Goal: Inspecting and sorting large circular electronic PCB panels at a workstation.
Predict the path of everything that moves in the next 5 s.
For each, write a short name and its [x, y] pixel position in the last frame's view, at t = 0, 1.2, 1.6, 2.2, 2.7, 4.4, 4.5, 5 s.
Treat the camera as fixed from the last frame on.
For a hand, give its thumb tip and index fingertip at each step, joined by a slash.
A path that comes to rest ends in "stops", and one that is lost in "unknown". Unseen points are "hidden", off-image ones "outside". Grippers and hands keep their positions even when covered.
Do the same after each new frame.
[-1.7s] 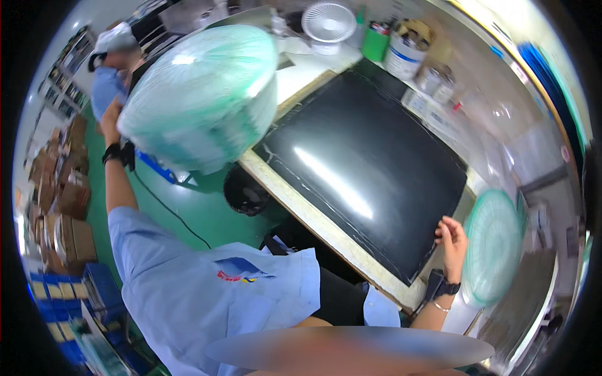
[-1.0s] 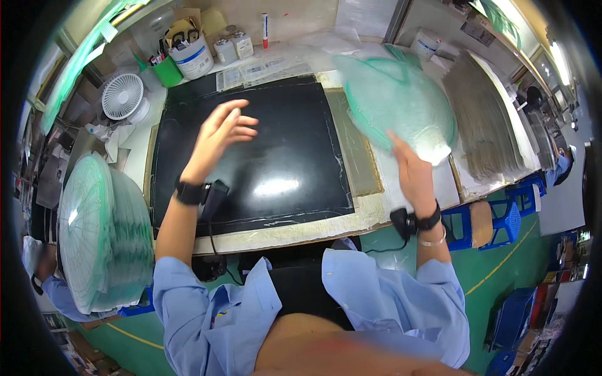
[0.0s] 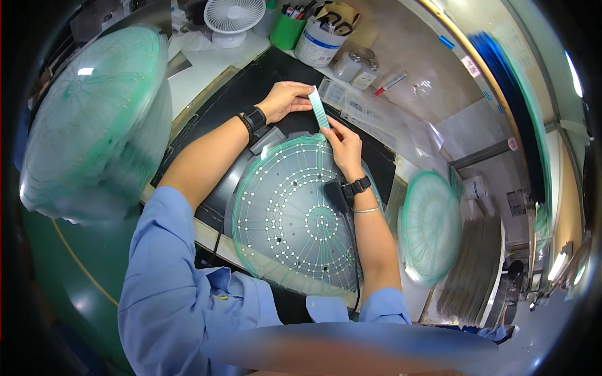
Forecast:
round translucent green circuit panel: [309, 214] [311, 219] [311, 188] [317, 159] [321, 146] [330, 158] [329, 158] [327, 145]
left hand: [312, 88]/[315, 93] [297, 108]/[300, 127] [271, 124]/[280, 120] [257, 106]/[265, 102] [250, 102]/[258, 96] [269, 119]/[282, 107] [267, 118]/[280, 106] [256, 114]/[266, 99]
right hand: [324, 130]/[329, 118] [343, 141]/[345, 122] [399, 154]/[390, 155] [397, 207]/[380, 197] [360, 232]/[364, 202] [399, 197]/[402, 184] [399, 197]/[402, 184] [416, 208]/[398, 187]

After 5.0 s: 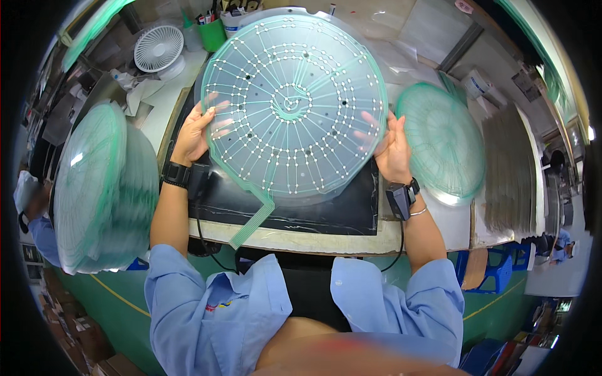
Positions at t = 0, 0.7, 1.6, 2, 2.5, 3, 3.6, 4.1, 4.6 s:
round translucent green circuit panel: [293, 103] [290, 97] [299, 108] [324, 62] [96, 150] [88, 177] stops
round translucent green circuit panel: [440, 143] [440, 143] [440, 143] [440, 143] [440, 143] [440, 143] [440, 143] [334, 150] [315, 173]
left hand: [211, 110]/[216, 94] [212, 111]/[216, 95] [214, 111]/[223, 104] [249, 133]/[257, 134] [40, 204]/[41, 204] [51, 250]/[56, 242] [71, 286]/[64, 273] [261, 79]/[289, 104] [272, 71]/[285, 86]
right hand: [404, 117]/[377, 106] [395, 123]/[370, 109] [360, 136]/[358, 114] [365, 127]/[374, 105] [361, 136]/[358, 118] [348, 147]/[342, 133] [424, 176]/[434, 155] [373, 244]/[366, 226] [284, 86]/[286, 61]

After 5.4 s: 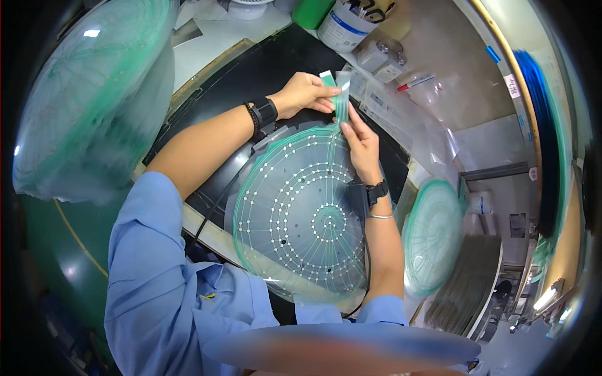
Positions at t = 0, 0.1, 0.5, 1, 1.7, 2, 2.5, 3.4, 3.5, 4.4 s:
round translucent green circuit panel: [312, 214] [310, 216] [309, 218] [321, 198] [324, 145] [328, 141] [331, 133] [353, 94] [312, 164] [338, 149]
left hand: [337, 91]/[331, 97] [338, 87]/[331, 96] [335, 83]/[333, 93] [289, 136]/[298, 131] [267, 84]/[277, 78] [264, 82]/[273, 76] [259, 83]/[269, 76] [264, 97]/[279, 83] [253, 95]/[279, 85] [275, 105]/[291, 84]
right hand: [344, 127]/[347, 104] [346, 133]/[340, 121] [344, 132]/[337, 124] [406, 157]/[406, 154] [398, 214]/[386, 197] [370, 235]/[378, 201] [371, 228]/[379, 199] [433, 212]/[436, 195] [427, 216]/[413, 192] [403, 209]/[411, 199]

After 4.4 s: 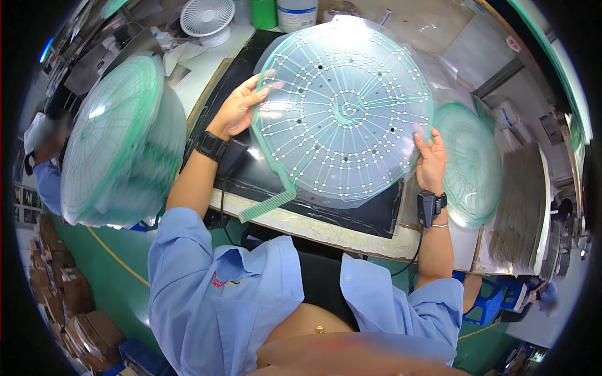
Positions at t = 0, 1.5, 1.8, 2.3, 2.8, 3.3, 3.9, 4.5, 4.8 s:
round translucent green circuit panel: [345, 111] [343, 94] [340, 95] [340, 95] [340, 96] [342, 105] [352, 83] [349, 84] [355, 79]
left hand: [267, 90]/[275, 71] [258, 90]/[261, 73] [259, 91]/[263, 74] [262, 91]/[266, 74] [265, 99]/[271, 79] [268, 93]/[277, 86] [274, 101]/[279, 91] [273, 96]/[277, 86] [285, 118]/[284, 111]
right hand: [419, 136]/[423, 125] [429, 145]/[407, 128] [423, 143]/[405, 126] [395, 149]/[402, 124] [397, 147]/[404, 123] [399, 144]/[406, 122] [398, 149]/[411, 124] [395, 146]/[409, 120] [397, 164]/[415, 139]

